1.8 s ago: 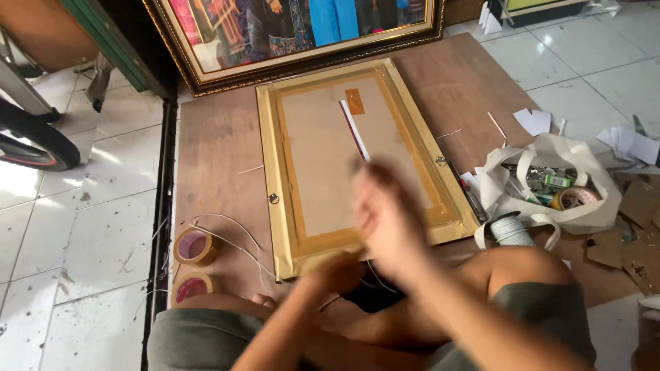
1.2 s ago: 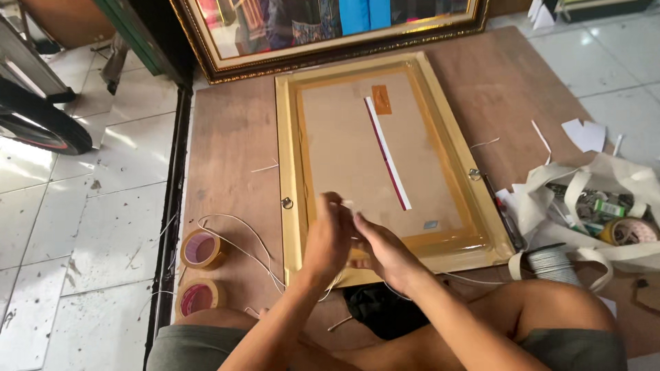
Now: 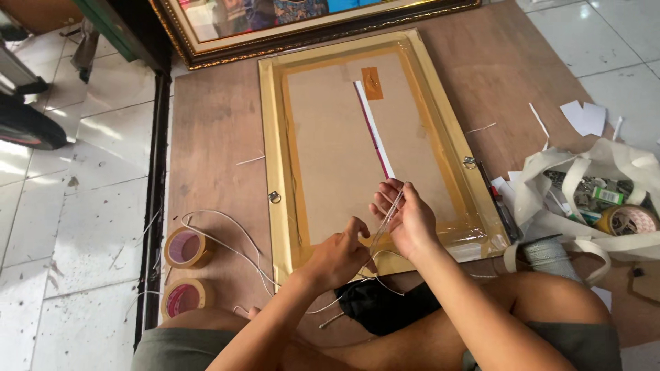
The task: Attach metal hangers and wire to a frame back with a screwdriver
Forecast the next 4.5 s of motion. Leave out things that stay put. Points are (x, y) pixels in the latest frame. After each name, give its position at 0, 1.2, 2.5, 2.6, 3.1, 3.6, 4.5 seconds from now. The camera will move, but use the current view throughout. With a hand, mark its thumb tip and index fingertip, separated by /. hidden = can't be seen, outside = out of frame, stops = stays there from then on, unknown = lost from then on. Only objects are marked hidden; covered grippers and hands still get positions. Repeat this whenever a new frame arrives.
white hanging cord: (270, 278) (294, 299) (290, 218) (293, 220) (341, 213) (331, 205) (312, 230)
left hand: (364, 254)/(369, 238) (271, 199)/(271, 200) (238, 172)/(239, 166) (213, 157)/(218, 156) (230, 216)/(233, 227) (298, 235)/(270, 213) (310, 244)/(308, 236)
right hand: (406, 184)/(390, 181) (292, 208)/(288, 207) (290, 236)/(302, 221) (327, 239)/(332, 235) (469, 195)/(444, 189) (414, 192)/(411, 166) (317, 227)/(331, 191)

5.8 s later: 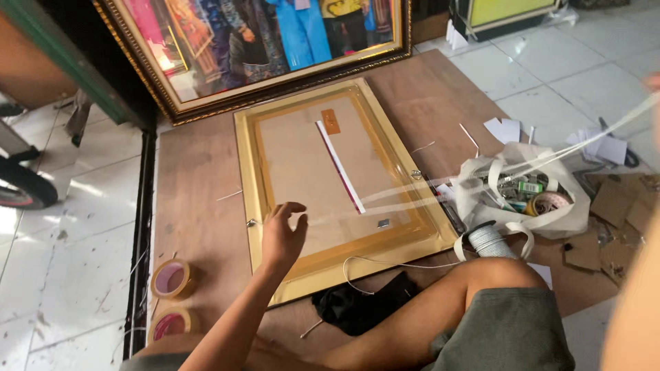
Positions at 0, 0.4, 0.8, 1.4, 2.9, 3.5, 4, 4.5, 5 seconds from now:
white hanging cord: (412, 196) (386, 235) (393, 240) (388, 234) (336, 196) (338, 194) (345, 191) (350, 184) (353, 187)
left hand: (305, 218)/(304, 209) (394, 187)/(397, 180) (416, 177)/(415, 177) (417, 161)/(423, 162) (413, 168)/(414, 162) (415, 167)/(425, 158) (427, 159)/(421, 155) (421, 159)/(429, 128) (432, 158)/(441, 151)

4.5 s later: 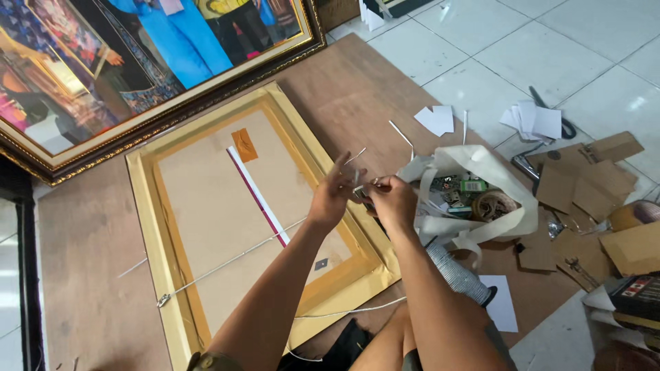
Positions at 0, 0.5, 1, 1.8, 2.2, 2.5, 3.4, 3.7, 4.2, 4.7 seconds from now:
white hanging cord: (263, 243) (267, 248) (260, 249) (305, 297) (304, 328) (299, 310) (298, 327) (257, 290) (271, 270) (267, 268)
left hand: (344, 191)/(346, 151) (357, 186)/(367, 176) (362, 178)/(357, 150) (315, 318)/(304, 305) (316, 352)/(308, 333) (313, 326)/(301, 312) (315, 344)/(307, 326) (333, 224)/(342, 247) (342, 223)/(342, 226) (341, 220)/(339, 227)
right hand: (367, 188)/(371, 184) (367, 182)/(364, 178) (356, 184)/(356, 180) (363, 179)/(353, 178) (341, 209)/(336, 211) (345, 205)/(338, 207) (348, 206)/(340, 202) (336, 232)/(335, 231) (347, 224)/(344, 224) (351, 218)/(364, 210)

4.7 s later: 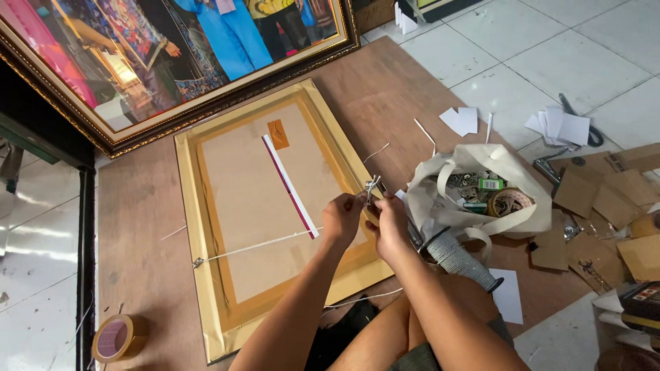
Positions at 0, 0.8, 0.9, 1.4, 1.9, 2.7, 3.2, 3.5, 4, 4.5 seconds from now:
white hanging cord: (294, 236) (329, 216) (329, 214) (316, 272) (315, 268) (324, 257) (326, 251) (324, 255) stops
left hand: (364, 200)/(361, 207) (326, 219)/(318, 235) (324, 216)/(316, 234) (324, 300)/(319, 274) (320, 210)/(318, 204) (348, 198)/(347, 202) (340, 201)/(346, 203) stops
right hand: (373, 198)/(385, 193) (437, 156)/(430, 158) (429, 149)/(421, 151) (331, 230)/(326, 231) (348, 240)/(350, 237) (355, 245)/(357, 248) (354, 234)/(355, 230) (364, 204)/(365, 200) (366, 198)/(374, 196) (362, 200)/(364, 196)

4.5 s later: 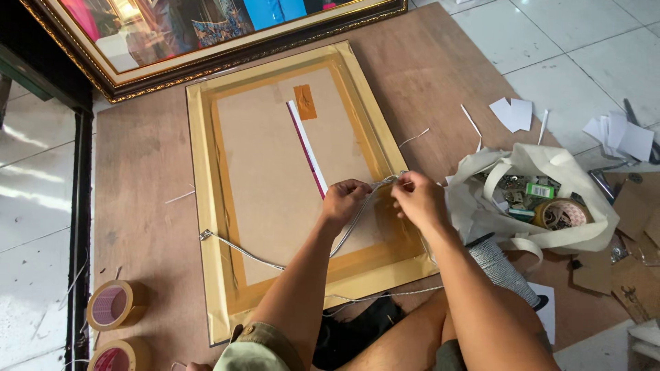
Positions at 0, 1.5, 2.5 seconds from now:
white hanging cord: (339, 245) (285, 263) (304, 263)
left hand: (366, 186)/(371, 188) (364, 192)/(368, 193) (199, 304)/(184, 299)
right hand: (396, 189)/(397, 184) (373, 187)/(373, 184) (346, 235)/(343, 227)

